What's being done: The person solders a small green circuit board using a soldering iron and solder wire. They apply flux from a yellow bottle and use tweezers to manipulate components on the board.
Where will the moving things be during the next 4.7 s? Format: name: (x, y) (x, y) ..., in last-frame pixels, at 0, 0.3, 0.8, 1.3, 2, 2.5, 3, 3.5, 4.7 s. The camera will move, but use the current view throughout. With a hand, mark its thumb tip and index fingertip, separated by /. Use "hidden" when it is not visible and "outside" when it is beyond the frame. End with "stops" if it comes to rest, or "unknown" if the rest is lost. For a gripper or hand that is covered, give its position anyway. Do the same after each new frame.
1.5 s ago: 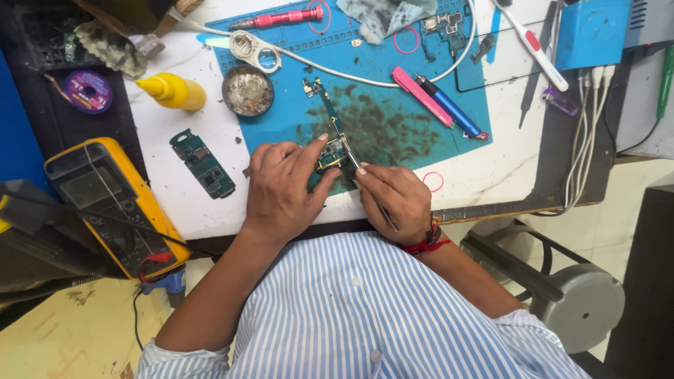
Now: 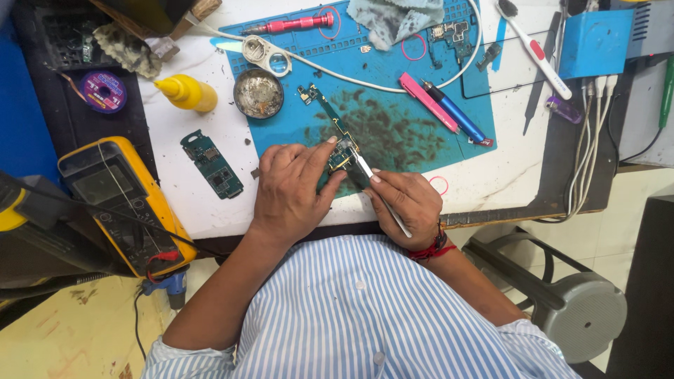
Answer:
metal tweezers: (380, 193) (379, 195) (374, 194) (400, 182) (385, 187) (383, 190) (381, 189) (379, 188) (377, 186)
left hand: (342, 174)/(331, 137) (343, 175)/(334, 140) (343, 175)/(348, 147) (344, 174)/(343, 145) (344, 174)/(344, 146) (344, 175)/(340, 137) stops
right hand: (370, 190)/(374, 177) (372, 196)/(367, 183) (368, 198)/(363, 186) (387, 177)/(398, 163) (369, 180)/(372, 163) (369, 182)/(368, 168) (367, 181)/(366, 170) (364, 179)/(363, 166) (362, 179)/(360, 165)

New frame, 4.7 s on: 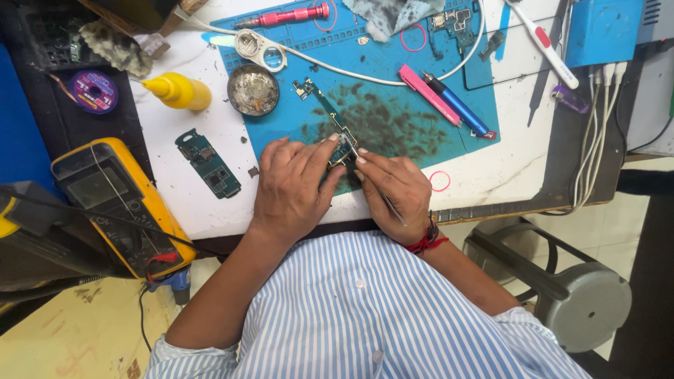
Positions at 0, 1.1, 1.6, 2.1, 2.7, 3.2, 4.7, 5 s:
metal tweezers: (375, 182) (374, 184) (373, 182) (382, 167) (404, 173) (399, 172) (388, 175) (388, 171)
left hand: (341, 168)/(332, 134) (340, 168)/(333, 136) (340, 167)/(332, 135) (338, 169)/(331, 136) (331, 173)/(323, 137) (311, 166)/(318, 127) (338, 165)/(325, 131) (339, 166)/(326, 133)
right hand: (360, 175)/(357, 162) (360, 175)/(359, 159) (360, 173)/(357, 157) (369, 165)/(370, 148) (389, 169)/(387, 153) (383, 170)/(383, 157) (369, 169)/(369, 156) (368, 170)/(367, 156)

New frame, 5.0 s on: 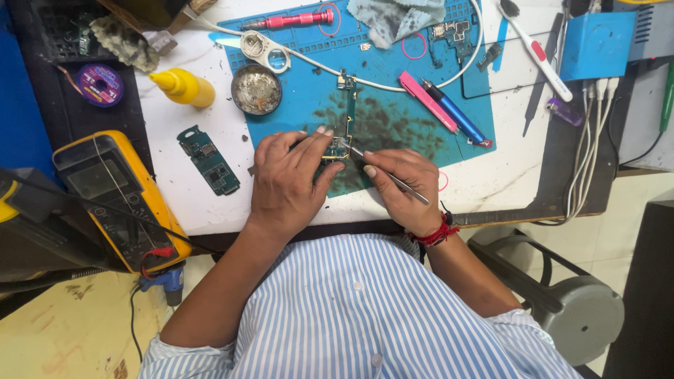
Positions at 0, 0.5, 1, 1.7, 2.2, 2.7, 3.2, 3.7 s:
metal tweezers: (386, 173) (392, 169) (389, 176) (376, 188) (373, 190) (370, 189) (370, 187) (371, 192)
right hand: (367, 171)/(366, 158) (379, 168)/(383, 150) (371, 174)/(372, 158) (369, 189)/(363, 175) (365, 187)/(359, 176) (361, 187)/(355, 173) (361, 184)/(355, 170) (365, 192)/(358, 178)

